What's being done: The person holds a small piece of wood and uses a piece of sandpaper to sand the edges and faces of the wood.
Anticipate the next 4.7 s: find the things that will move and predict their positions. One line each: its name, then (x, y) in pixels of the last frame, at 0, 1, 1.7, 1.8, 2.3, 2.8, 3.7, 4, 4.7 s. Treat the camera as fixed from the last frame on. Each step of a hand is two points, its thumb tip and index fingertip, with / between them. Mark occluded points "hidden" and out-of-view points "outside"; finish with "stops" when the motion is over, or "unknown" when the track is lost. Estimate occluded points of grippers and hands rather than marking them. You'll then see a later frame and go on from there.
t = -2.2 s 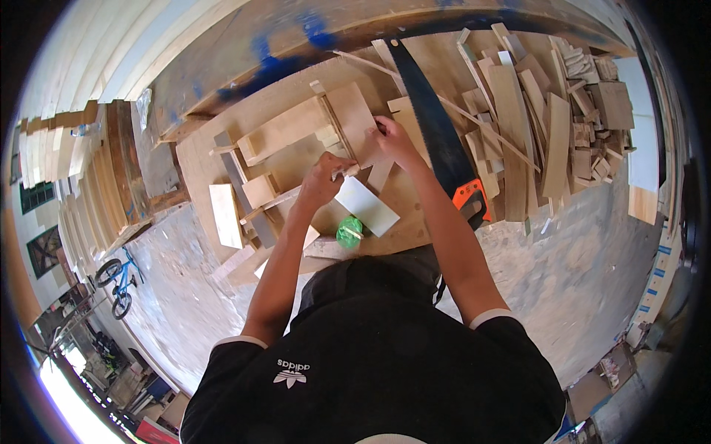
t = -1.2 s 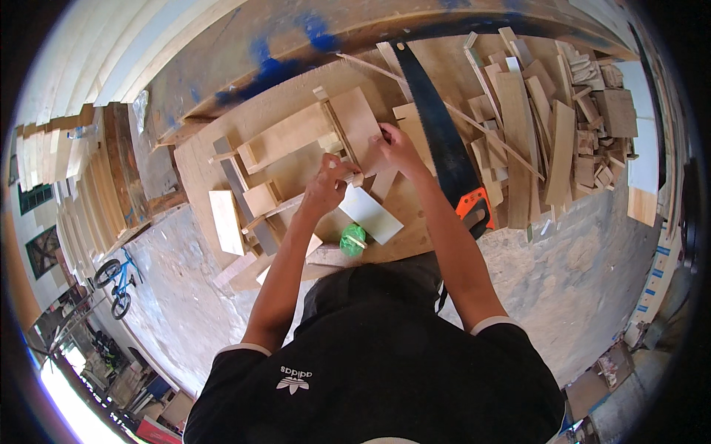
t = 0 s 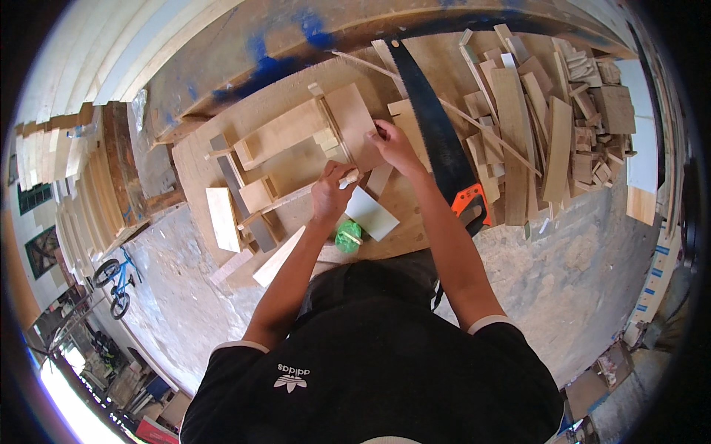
left hand: (359, 178)/(353, 168) (360, 176)/(352, 167) (360, 175)/(353, 167) (360, 175)/(352, 167) (359, 176)/(351, 167) (356, 177)/(352, 166) (348, 181)/(352, 164) stops

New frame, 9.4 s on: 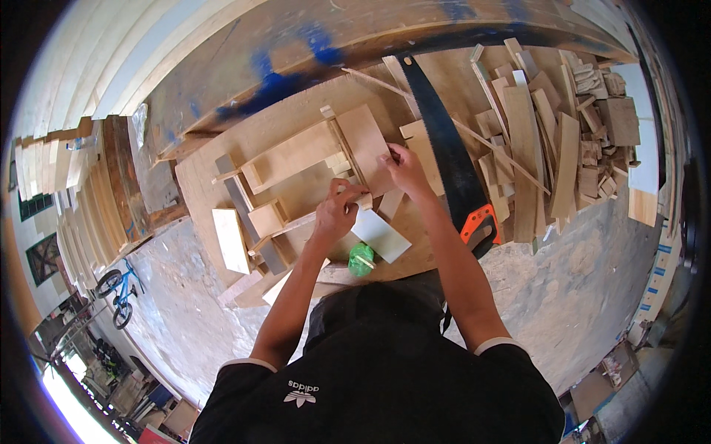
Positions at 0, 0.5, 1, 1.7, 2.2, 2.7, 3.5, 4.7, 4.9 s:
rectangular plywood board: (367, 148) (368, 149) (365, 148) (367, 149) (366, 147) (367, 145) (395, 159) (420, 235) (419, 236)
left hand: (351, 206)/(364, 192) (351, 206)/(364, 192) (351, 205)/(364, 191) (345, 205)/(363, 190) (343, 206)/(362, 190) (339, 206)/(363, 188) (378, 225)/(384, 216) (420, 284)/(421, 281) (420, 285)/(421, 278)
right hand: (379, 155)/(380, 149) (381, 156)/(381, 149) (379, 155)/(379, 148) (378, 154)/(377, 146) (379, 154)/(377, 146) (381, 152)/(380, 146) (410, 171)/(406, 157) (430, 228)/(423, 218) (429, 228)/(421, 221)

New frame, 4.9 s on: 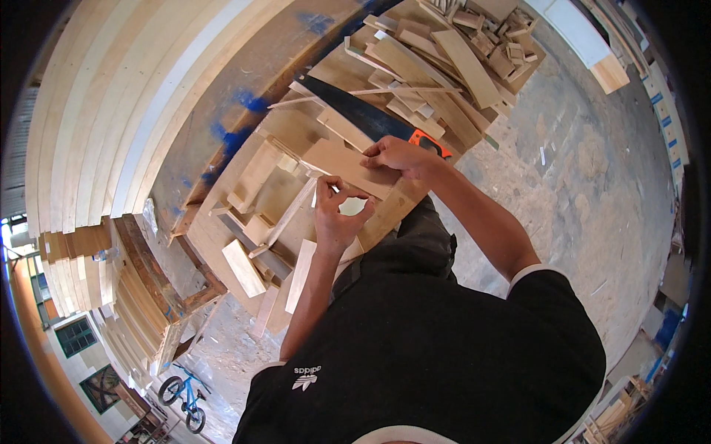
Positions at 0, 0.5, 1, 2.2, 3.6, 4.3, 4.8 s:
rectangular plywood board: (350, 169) (346, 200) (354, 221) (343, 213) (397, 218) (407, 221) (412, 223)
hand saw with orange handle: (373, 120) (373, 120) (379, 127) (411, 131) (423, 179) (437, 180) (453, 171)
left hand: (369, 202)/(364, 194) (378, 208)/(370, 196) (378, 201)/(370, 198) (368, 184)/(360, 186) (419, 190)/(411, 187) (431, 194)/(423, 198) (448, 199)/(432, 192)
right hand: (360, 163)/(358, 165) (364, 192)/(363, 206) (436, 175)/(447, 172) (450, 256)/(469, 264) (464, 310)/(472, 309) (466, 304)/(475, 307) (478, 299)/(491, 306)

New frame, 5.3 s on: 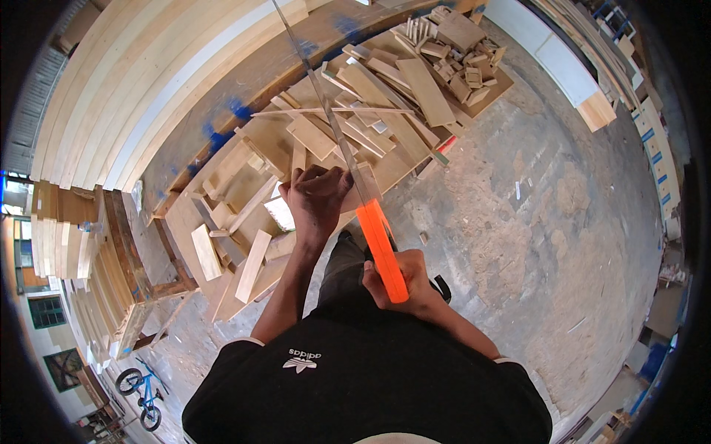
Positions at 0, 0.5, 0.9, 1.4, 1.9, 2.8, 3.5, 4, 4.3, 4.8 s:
rectangular plywood board: (323, 198) (320, 195) (324, 198) (324, 197) (322, 189) (309, 185) (321, 186) (324, 186) (325, 186) (307, 168)
hand saw with orange handle: (348, 155) (355, 157) (356, 157) (349, 160) (364, 159) (348, 173) (365, 162) (360, 160) (360, 160) (360, 172)
left hand: (351, 179)/(343, 176) (346, 172)/(338, 174) (352, 175)/(343, 172) (349, 177)/(342, 173) (350, 167)/(341, 168) (337, 160)/(327, 157) (349, 164)/(341, 163) (355, 164)/(346, 162) (354, 164)/(345, 164) (335, 139)/(327, 143)
right hand: (365, 274)/(380, 280) (371, 276)/(385, 283) (370, 277)/(382, 282) (363, 276)/(382, 287) (375, 280)/(386, 288) (368, 297)/(380, 298) (375, 283)/(389, 290) (373, 284)/(385, 288) (372, 287)/(383, 287) (379, 292)/(389, 295)

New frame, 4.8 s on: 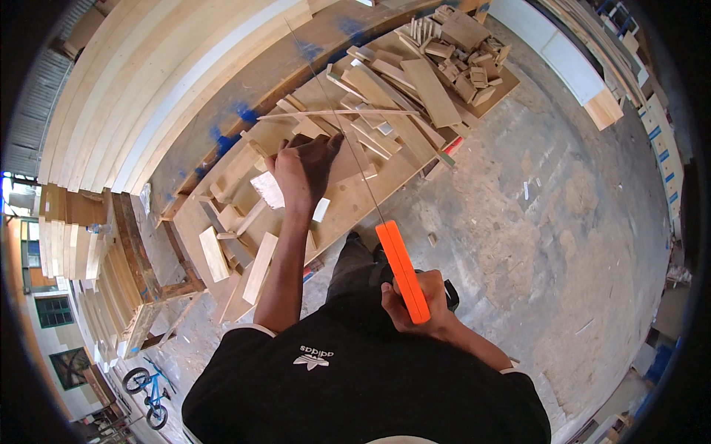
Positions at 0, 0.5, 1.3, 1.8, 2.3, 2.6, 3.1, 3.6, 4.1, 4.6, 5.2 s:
rectangular plywood board: (310, 171) (295, 166) (321, 176) (296, 172) (311, 177) (317, 181) (313, 188) (322, 190) (313, 180) (375, 190) (363, 226)
hand saw with orange handle: (362, 175) (359, 175) (366, 156) (348, 163) (360, 157) (366, 158) (364, 162) (346, 167) (359, 182) (425, 208) (399, 245)
left hand: (337, 143)/(330, 146) (321, 135)/(315, 138) (355, 154)/(345, 151) (331, 141)/(321, 141) (345, 153)/(337, 154) (354, 158)/(343, 156) (351, 166)/(341, 160) (342, 181)/(339, 170) (339, 159)/(332, 154) (405, 180)/(404, 175) (389, 232)/(385, 229)
right hand: (381, 295)/(391, 298) (382, 295)/(400, 305) (381, 278)/(400, 290) (368, 282)/(383, 291) (372, 280)/(389, 292) (373, 279)/(392, 293) (369, 286)/(385, 296) (362, 303)/(374, 309) (371, 303)/(383, 309) (398, 299)/(405, 313) (372, 274)/(370, 287)

